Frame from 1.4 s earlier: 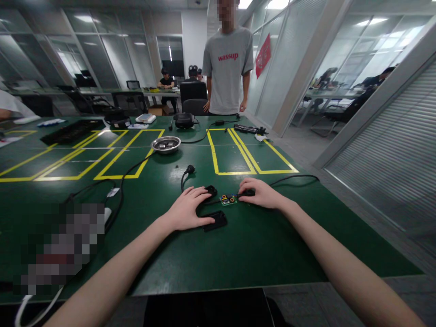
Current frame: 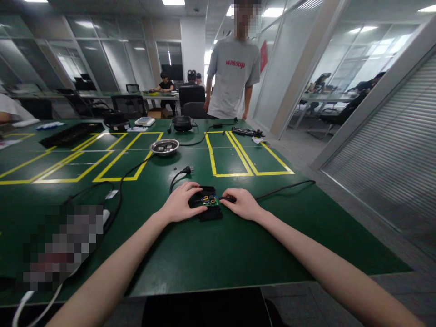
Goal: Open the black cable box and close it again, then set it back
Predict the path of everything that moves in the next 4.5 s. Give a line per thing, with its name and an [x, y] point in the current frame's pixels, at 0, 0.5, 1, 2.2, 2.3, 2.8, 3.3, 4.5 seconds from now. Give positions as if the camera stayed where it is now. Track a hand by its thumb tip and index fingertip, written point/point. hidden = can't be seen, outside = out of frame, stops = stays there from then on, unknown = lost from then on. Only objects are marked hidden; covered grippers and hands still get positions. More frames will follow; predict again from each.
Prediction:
circuit board with black power cable: [209, 201] [211, 204] [210, 212] [208, 206] stops
black cable box lid: [206, 191] [206, 191] [206, 191] [206, 191] [206, 191] [208, 191] [209, 194] [209, 204]
left hand: [205, 207]/[203, 193] [203, 197]/[190, 209] [200, 212]/[199, 210] [196, 205]/[195, 208] [196, 205]/[195, 208] [206, 219]/[206, 194] [206, 214]/[209, 191] [207, 215]/[212, 199]
right hand: [220, 201]/[223, 203] [220, 199]/[224, 205] [219, 207]/[222, 212] [220, 209]/[215, 208] [220, 212]/[214, 207] [214, 207]/[209, 186] [217, 205]/[212, 199] [218, 211]/[213, 204]

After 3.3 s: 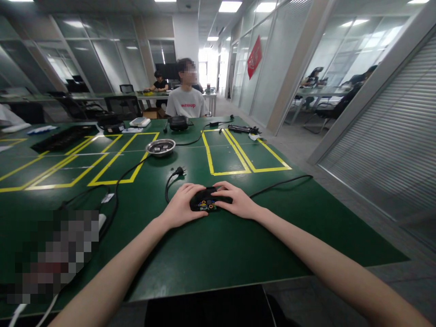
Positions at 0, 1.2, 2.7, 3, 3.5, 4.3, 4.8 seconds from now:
circuit board with black power cable: [207, 205] [207, 207] [210, 206] [210, 206] [208, 204] [269, 157] [272, 167]
black cable box lid: [206, 193] [206, 204] [209, 202] [209, 201] [207, 202] [269, 156] [272, 165]
black cable box base: [206, 209] [207, 210] [209, 208] [209, 208] [207, 208] [268, 160] [272, 169]
left hand: [204, 213]/[207, 191] [205, 215]/[210, 199] [213, 212]/[208, 203] [210, 212]/[208, 204] [210, 209]/[210, 202] [202, 204]/[208, 186] [205, 208]/[212, 190]
right hand: [215, 204]/[210, 198] [216, 210]/[211, 203] [217, 211]/[208, 201] [215, 211]/[206, 200] [215, 206]/[205, 198] [266, 161]/[270, 150] [268, 170]/[274, 163]

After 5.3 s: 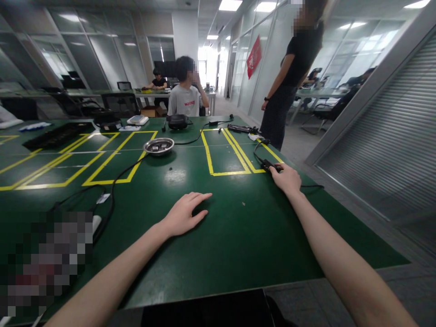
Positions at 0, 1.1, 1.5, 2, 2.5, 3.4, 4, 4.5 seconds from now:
circuit board with black power cable: [271, 166] [275, 168] [277, 169] [222, 201] [217, 212] [217, 215] [212, 210] [211, 211]
black cable box lid: [270, 164] hidden hidden [218, 197] [209, 214] [209, 208] [207, 199] [207, 196]
black cable box base: [268, 168] [268, 170] [266, 171] [222, 213] [213, 239] stops
left hand: [206, 211]/[213, 196] [206, 212]/[213, 204] [206, 211]/[213, 205] [210, 212]/[213, 200] [217, 235]/[221, 199] [214, 235]/[211, 209] [209, 216]/[207, 203] [200, 214]/[196, 214]
right hand: [270, 167]/[273, 166] [268, 169]/[275, 167] [268, 172]/[275, 169] [224, 210]/[221, 200] [218, 218]/[212, 209] [219, 223]/[213, 216] [216, 214]/[211, 207] [215, 233]/[208, 203]

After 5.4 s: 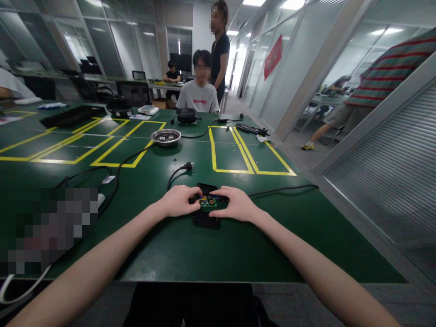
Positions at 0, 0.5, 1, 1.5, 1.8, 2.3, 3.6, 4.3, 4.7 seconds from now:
circuit board with black power cable: [208, 202] [209, 200] [206, 202] [208, 215] [209, 214] [207, 215] [206, 203] stops
black cable box lid: [207, 189] [207, 189] [207, 189] [207, 189] [207, 189] [207, 189] [208, 188] [208, 199] [208, 202]
black cable box base: [206, 221] [206, 221] [206, 221] [206, 221] [214, 217] [212, 218] [207, 208] [210, 211] [210, 209]
left hand: [198, 202]/[201, 199] [200, 201]/[199, 199] [200, 199]/[187, 204] [196, 216]/[191, 215] [197, 219]/[196, 217] [197, 218]/[194, 217] [202, 213]/[206, 180] [203, 214]/[202, 200] [203, 213]/[201, 203]
right hand: [209, 216]/[209, 195] [212, 213]/[208, 191] [225, 197]/[240, 208] [224, 211]/[234, 216] [220, 215]/[221, 215] [216, 216]/[217, 216] [213, 201]/[208, 191] [218, 203]/[217, 200] [214, 210]/[213, 201]

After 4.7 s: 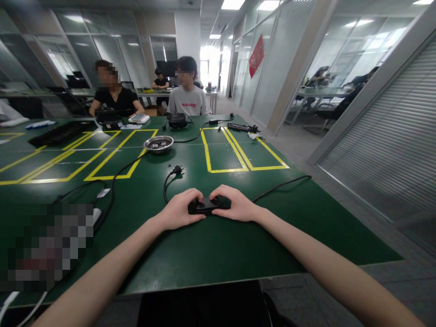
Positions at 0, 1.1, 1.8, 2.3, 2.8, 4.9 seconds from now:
circuit board with black power cable: [206, 208] [205, 204] [208, 204] [204, 207] [207, 207] [277, 166]
black cable box lid: [206, 204] [204, 200] [208, 201] [204, 204] [206, 205] [276, 164]
black cable box base: [206, 212] [205, 207] [208, 207] [203, 210] [206, 210] [275, 168]
left hand: [202, 216]/[200, 206] [206, 201]/[199, 208] [206, 208]/[201, 205] [209, 212]/[201, 207] [209, 209]/[205, 204] [211, 218]/[217, 207]
right hand: [213, 212]/[211, 203] [212, 208]/[202, 200] [209, 211]/[207, 201] [210, 209]/[203, 200] [210, 215]/[198, 200] [268, 168]/[274, 165]

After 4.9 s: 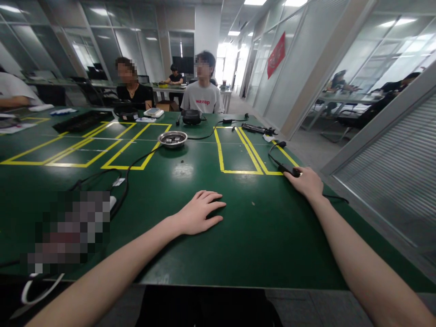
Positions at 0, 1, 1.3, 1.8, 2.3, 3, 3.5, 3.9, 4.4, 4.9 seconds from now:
circuit board with black power cable: [292, 172] [289, 170] [289, 172] [294, 170] [290, 174] [224, 208] [226, 204] [217, 199] [209, 200] [215, 201]
black cable box lid: [292, 170] [286, 166] [289, 166] hidden hidden [212, 208] [217, 191] [214, 188] stops
black cable box base: [290, 174] [284, 170] [285, 174] [285, 171] [276, 173] [232, 228] [221, 219] stops
left hand: [221, 218]/[227, 207] [221, 218]/[227, 207] [221, 218]/[227, 207] [220, 218]/[226, 207] [221, 219]/[227, 207] [220, 228]/[222, 198] [208, 220]/[219, 194] [207, 213]/[213, 194] [205, 211]/[212, 194] [206, 196]/[201, 196]
right hand: [282, 172]/[289, 170] [290, 168]/[289, 168] [297, 167]/[295, 166] [283, 170]/[290, 166] [279, 174]/[283, 170] [221, 216]/[216, 203] [229, 210]/[229, 201] [224, 201]/[219, 196] [215, 202]/[211, 196] [223, 205]/[217, 191]

